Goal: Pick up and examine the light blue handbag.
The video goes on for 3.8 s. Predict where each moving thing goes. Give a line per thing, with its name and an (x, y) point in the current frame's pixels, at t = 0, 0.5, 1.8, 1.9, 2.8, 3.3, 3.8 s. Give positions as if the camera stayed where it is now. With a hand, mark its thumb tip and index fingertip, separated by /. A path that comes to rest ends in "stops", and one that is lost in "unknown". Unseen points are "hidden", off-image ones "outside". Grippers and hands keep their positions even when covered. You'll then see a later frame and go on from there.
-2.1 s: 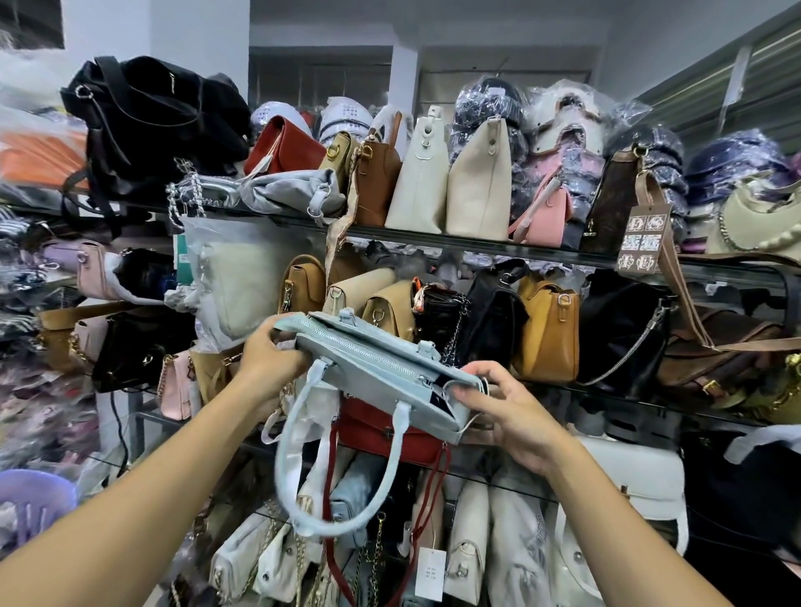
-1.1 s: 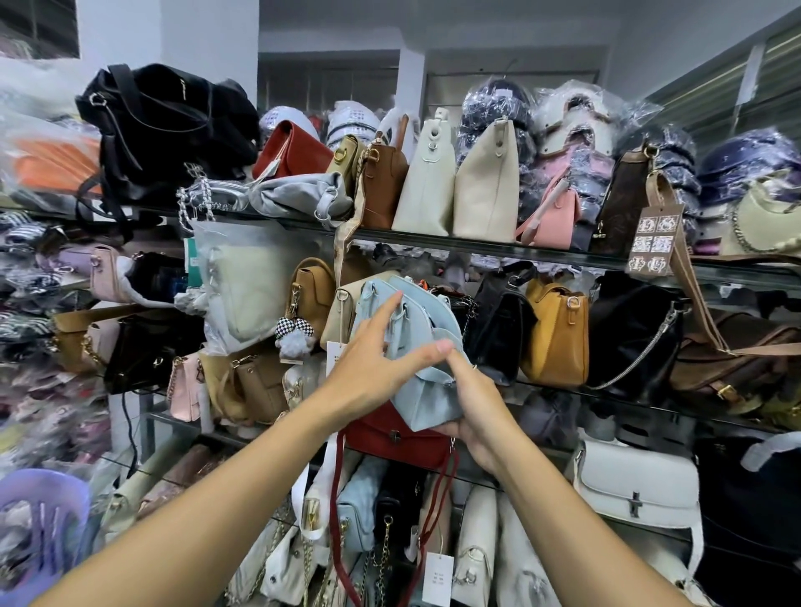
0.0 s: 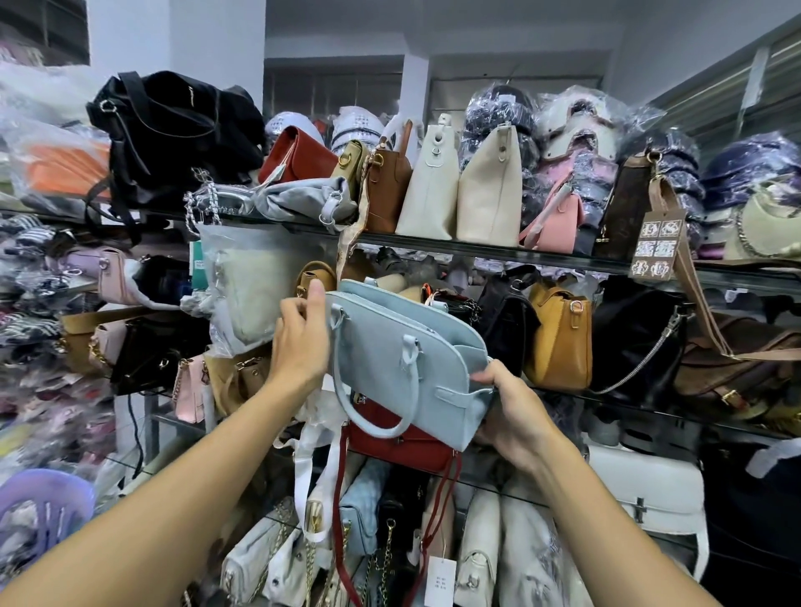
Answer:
light blue handbag: (407, 363) (411, 367) (408, 362) (402, 362) (370, 367) stops
left hand: (320, 280)/(321, 308) (325, 308)/(361, 332) (318, 322)/(353, 317) (311, 321)/(348, 319) (292, 338)/(310, 347) (285, 325)/(327, 345) (271, 320)/(330, 348)
right hand: (464, 378)/(449, 366) (486, 363)/(490, 339) (483, 346)/(480, 320) (479, 345)/(482, 315) (460, 352)/(471, 308) (463, 321)/(473, 326) (472, 316)/(474, 342)

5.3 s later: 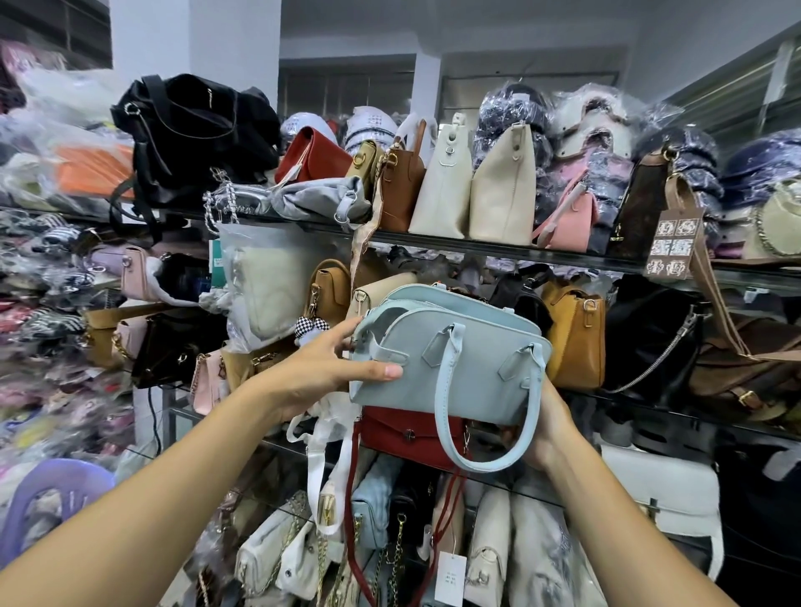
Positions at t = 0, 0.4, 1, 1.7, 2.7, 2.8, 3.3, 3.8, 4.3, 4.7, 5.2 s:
light blue handbag: (448, 358) (450, 349) (441, 366) (452, 367) (419, 353) (413, 352) (393, 348) (387, 349) (389, 360) (395, 356) (399, 356)
left hand: (400, 376)/(397, 325) (404, 333)/(393, 317) (385, 289)/(393, 330) (384, 295)/(402, 356) (342, 322)/(362, 367) (339, 327)/(357, 371) (326, 332)/(337, 373) (322, 340)/(333, 378) (307, 298)/(341, 356) (336, 325)/(334, 347) (339, 330)/(340, 353)
right hand: (520, 355)/(499, 367) (519, 350)/(491, 358) (511, 358)/(496, 382) (517, 374)/(510, 386) (502, 328)/(502, 369) (497, 323)/(498, 365) (485, 305)/(475, 349) (476, 306)/(460, 340) (473, 319)/(457, 359) (461, 346)/(455, 346) (436, 373)/(444, 329)

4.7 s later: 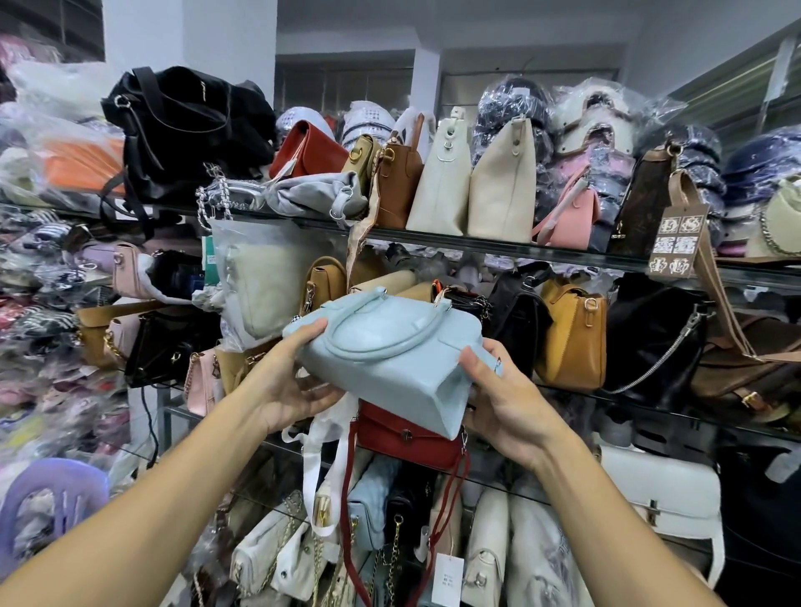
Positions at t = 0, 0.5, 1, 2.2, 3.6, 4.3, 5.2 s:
light blue handbag: (390, 357) (395, 357) (410, 356) (404, 378) (380, 351) (364, 343) (377, 373)
left hand: (330, 324)/(329, 347) (333, 329)/(335, 352) (397, 316)/(383, 325) (384, 397)/(403, 383) (398, 351)/(394, 336) (321, 328)/(330, 334) (320, 327)/(332, 356)
right hand: (458, 347)/(452, 346) (433, 375)/(441, 329) (437, 369)/(453, 329) (424, 373)/(423, 338) (375, 401)/(396, 334) (434, 388)/(424, 400) (459, 352)/(442, 367)

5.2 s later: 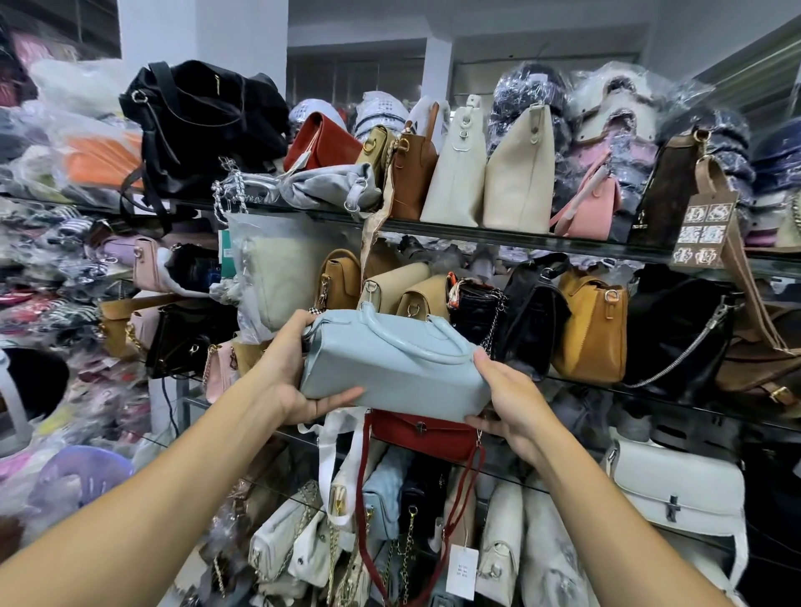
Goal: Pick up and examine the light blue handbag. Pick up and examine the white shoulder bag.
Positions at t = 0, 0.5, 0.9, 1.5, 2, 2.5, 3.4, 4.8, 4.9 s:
light blue handbag: (394, 365) (392, 363) (394, 360) (446, 387) (525, 440) (564, 463) (535, 437) (552, 444) (554, 446)
white shoulder bag: (677, 488) (677, 488) (677, 488) (677, 488) (677, 488) (677, 488) (677, 488) (659, 483) (659, 483)
left hand: (338, 319)/(349, 348) (325, 300)/(351, 346) (339, 323)/(347, 354) (391, 428)/(398, 369) (476, 467)/(454, 405) (518, 469)/(497, 431) (499, 438)/(491, 398) (509, 445)/(523, 392) (517, 457)/(530, 396)
right hand: (476, 345)/(458, 360) (474, 348)/(460, 360) (476, 362)/(477, 345) (512, 424)/(530, 367) (587, 483)/(588, 437) (630, 505)/(632, 470) (595, 473)/(596, 450) (661, 485)/(672, 446) (674, 496)/(673, 449)

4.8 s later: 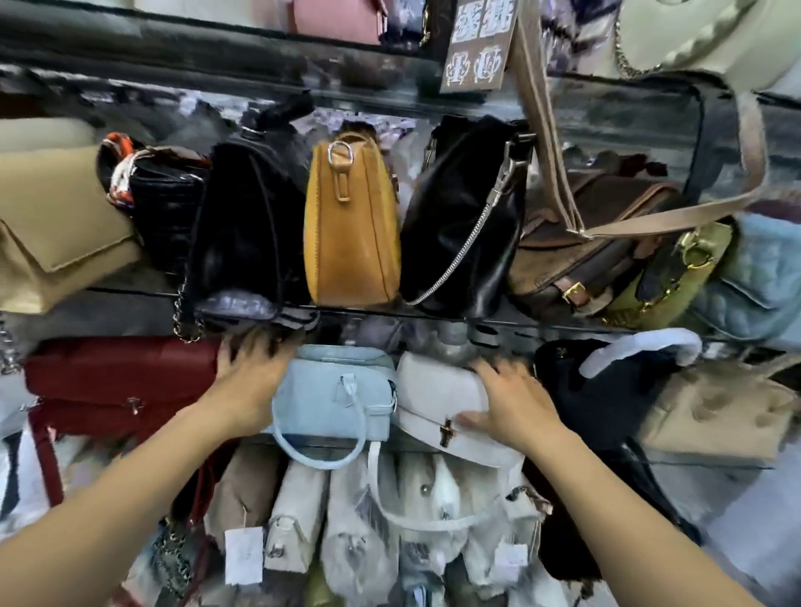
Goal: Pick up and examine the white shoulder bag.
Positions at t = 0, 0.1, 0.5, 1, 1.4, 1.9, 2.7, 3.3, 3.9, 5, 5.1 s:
light blue handbag: (325, 392) (334, 396) (359, 396) (366, 397) (368, 402) (376, 413) (351, 423) (334, 501) outside stops
white shoulder bag: (453, 408) (453, 408) (456, 410) (492, 431) (540, 452) (534, 459) (496, 462) (345, 494) (307, 372) (315, 346) (315, 344)
left hand: (273, 402)/(294, 325) (281, 418)/(301, 329) (417, 389)/(343, 340) (403, 373)/(335, 342) (402, 368)/(333, 345) (420, 413)/(353, 353) (374, 391)/(335, 353) (260, 590)/(280, 426) (251, 444)/(224, 364) (259, 415)/(226, 351) (259, 410)/(227, 351)
right hand: (452, 415)/(470, 361) (464, 424)/(471, 364) (484, 447)/(474, 370) (519, 460)/(509, 385) (575, 479)/(550, 404) (581, 500)/(554, 410) (540, 523)/(519, 412) (417, 576)/(409, 425) (323, 495)/(354, 413) (355, 413)/(365, 435) (343, 430)/(358, 436)

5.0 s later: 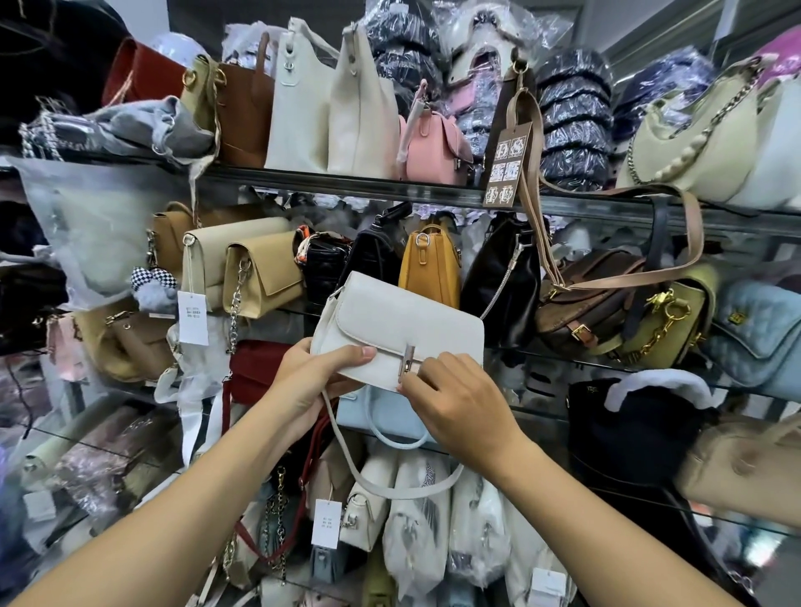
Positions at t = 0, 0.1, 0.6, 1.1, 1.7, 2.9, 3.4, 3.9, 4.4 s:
white shoulder bag: (400, 335) (401, 335) (393, 350) (403, 368) (419, 366) (425, 385) (395, 375) (378, 369) (389, 377)
left hand: (373, 358)/(354, 339) (373, 357)/(355, 339) (357, 364)/(347, 339) (361, 375)/(351, 354) (358, 411)/(346, 358) (390, 325)/(388, 356) (348, 312)/(348, 345) (336, 311)/(316, 369) (339, 320)/(320, 363)
right hand: (418, 377)/(422, 382) (411, 383)/(418, 385) (433, 370)/(454, 300) (457, 378)/(462, 340) (524, 304)/(485, 323) (488, 320)/(465, 347) (463, 356)/(488, 364) (442, 393)/(437, 413) (453, 350)/(434, 382)

